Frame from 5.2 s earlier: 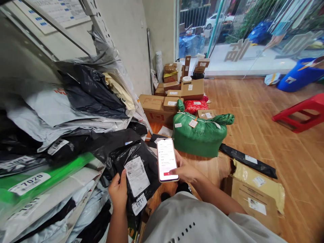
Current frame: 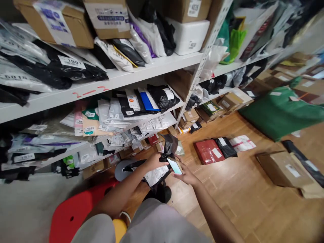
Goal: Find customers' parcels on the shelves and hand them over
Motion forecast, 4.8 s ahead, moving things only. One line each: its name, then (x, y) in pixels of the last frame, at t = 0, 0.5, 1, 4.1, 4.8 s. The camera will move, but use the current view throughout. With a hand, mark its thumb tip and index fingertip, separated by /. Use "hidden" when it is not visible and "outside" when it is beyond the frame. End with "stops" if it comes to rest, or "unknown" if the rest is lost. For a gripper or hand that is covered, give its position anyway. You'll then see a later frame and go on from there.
smartphone: (175, 166) (188, 198) (175, 205) (166, 174) (231, 218)
black mailer bag labeled 1017: (159, 167) (173, 178) (166, 201) (158, 163) (197, 194)
small dark gray mailer with white label: hidden hidden hidden (143, 143) (168, 167)
left hand: (168, 164)/(165, 161) (175, 193)/(175, 173) (168, 197)/(167, 196) (137, 144)/(136, 146) (157, 167)/(152, 167)
right hand: (172, 175)/(170, 163) (184, 203)/(181, 186) (178, 217)/(173, 192) (162, 170)/(165, 172) (222, 213)/(223, 204)

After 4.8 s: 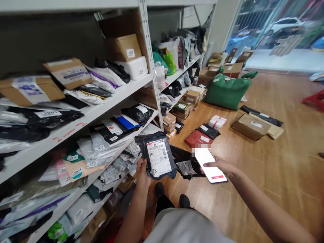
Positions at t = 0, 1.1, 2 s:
smartphone: (210, 165) (230, 162) (230, 167)
black mailer bag labeled 1017: (186, 165) (218, 174) (167, 156)
small dark gray mailer with white label: (157, 157) (181, 170) (167, 177)
left hand: (148, 159)/(146, 164) (170, 167)/(167, 157) (164, 164)/(162, 162)
right hand: (203, 166)/(204, 161) (228, 163)/(217, 155) (234, 158)/(223, 158)

